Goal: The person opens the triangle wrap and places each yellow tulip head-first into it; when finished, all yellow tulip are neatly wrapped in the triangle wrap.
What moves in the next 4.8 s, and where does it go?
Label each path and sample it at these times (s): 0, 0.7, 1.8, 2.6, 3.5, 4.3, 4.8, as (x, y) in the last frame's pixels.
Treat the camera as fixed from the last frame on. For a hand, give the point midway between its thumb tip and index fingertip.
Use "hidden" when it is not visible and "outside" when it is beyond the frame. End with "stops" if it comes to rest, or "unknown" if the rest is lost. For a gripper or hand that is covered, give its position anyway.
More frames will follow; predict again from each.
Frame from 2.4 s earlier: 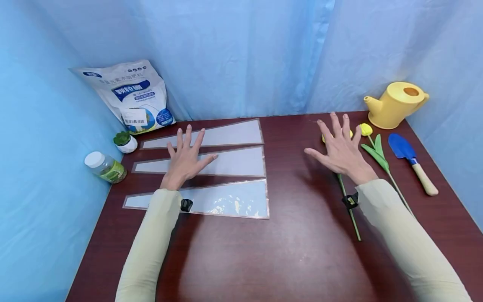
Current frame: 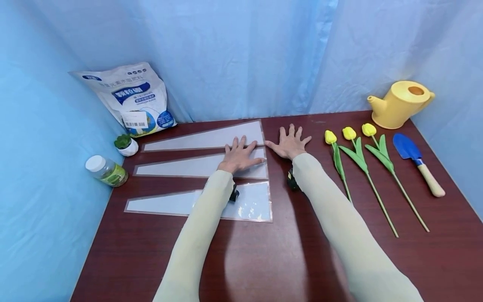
right hand: (278, 134) (278, 134) (266, 131) (268, 122) (263, 120) (257, 129) (259, 128)

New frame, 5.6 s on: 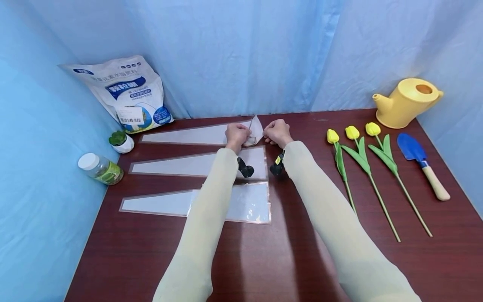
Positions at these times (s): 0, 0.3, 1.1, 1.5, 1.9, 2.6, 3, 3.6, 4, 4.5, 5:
right hand: (267, 133) (269, 133) (274, 120) (291, 119) (316, 128) (350, 166) (350, 185) (351, 192) (353, 192) (349, 187) (346, 187)

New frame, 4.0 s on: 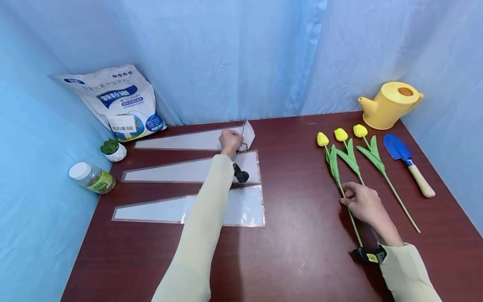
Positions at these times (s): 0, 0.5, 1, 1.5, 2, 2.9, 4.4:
yellow tulip with green stem: (339, 183) (338, 180) (336, 178) (339, 177) (346, 174) (352, 173) (331, 137)
right hand: (343, 192) (339, 187) (336, 187) (335, 185) (334, 181) (336, 174) (316, 138)

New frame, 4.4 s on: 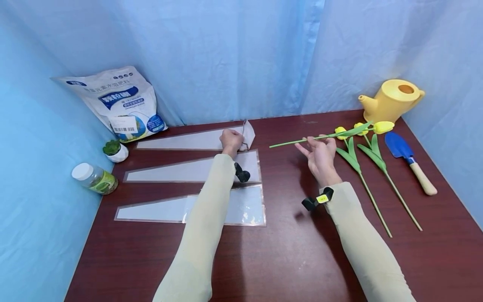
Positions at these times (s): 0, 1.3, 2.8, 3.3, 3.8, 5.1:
yellow tulip with green stem: (331, 136) (307, 125) (290, 126) (288, 126) (284, 126) (271, 128)
left hand: (247, 138) (247, 139) (253, 131) stops
right hand: (316, 137) (291, 128) (288, 123) (294, 121) (290, 122) (287, 122)

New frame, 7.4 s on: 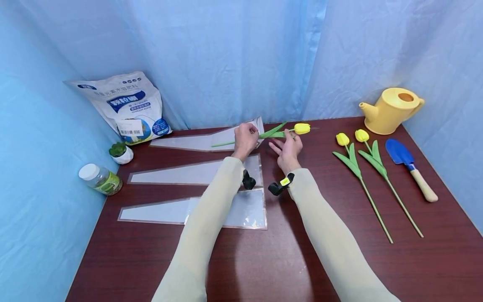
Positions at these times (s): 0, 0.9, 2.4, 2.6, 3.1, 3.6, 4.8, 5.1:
clear triangular flower wrap: (217, 140) (220, 139) (225, 138) stops
yellow tulip with green stem: (260, 136) (252, 138) (253, 138) (254, 138) (255, 138) (257, 138) (248, 139) (245, 140)
left hand: (261, 132) (266, 131) (241, 134) (239, 137) (240, 135) stops

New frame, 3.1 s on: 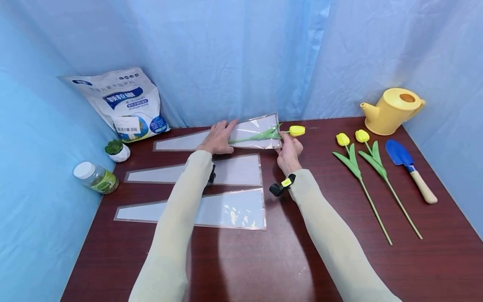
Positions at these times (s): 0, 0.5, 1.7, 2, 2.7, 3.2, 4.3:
clear triangular flower wrap: (224, 138) (224, 139) (225, 141) (225, 141) (225, 141) (226, 141) (214, 141)
yellow tulip with green stem: (255, 138) (257, 137) (248, 138) (244, 139) (232, 141) (224, 143) (209, 143)
left hand: (239, 134) (240, 133) (242, 135) (242, 135) (242, 133) (242, 133) (229, 135)
right hand: (285, 132) (288, 132) (291, 126) (290, 127) (286, 127) (279, 128) (269, 140)

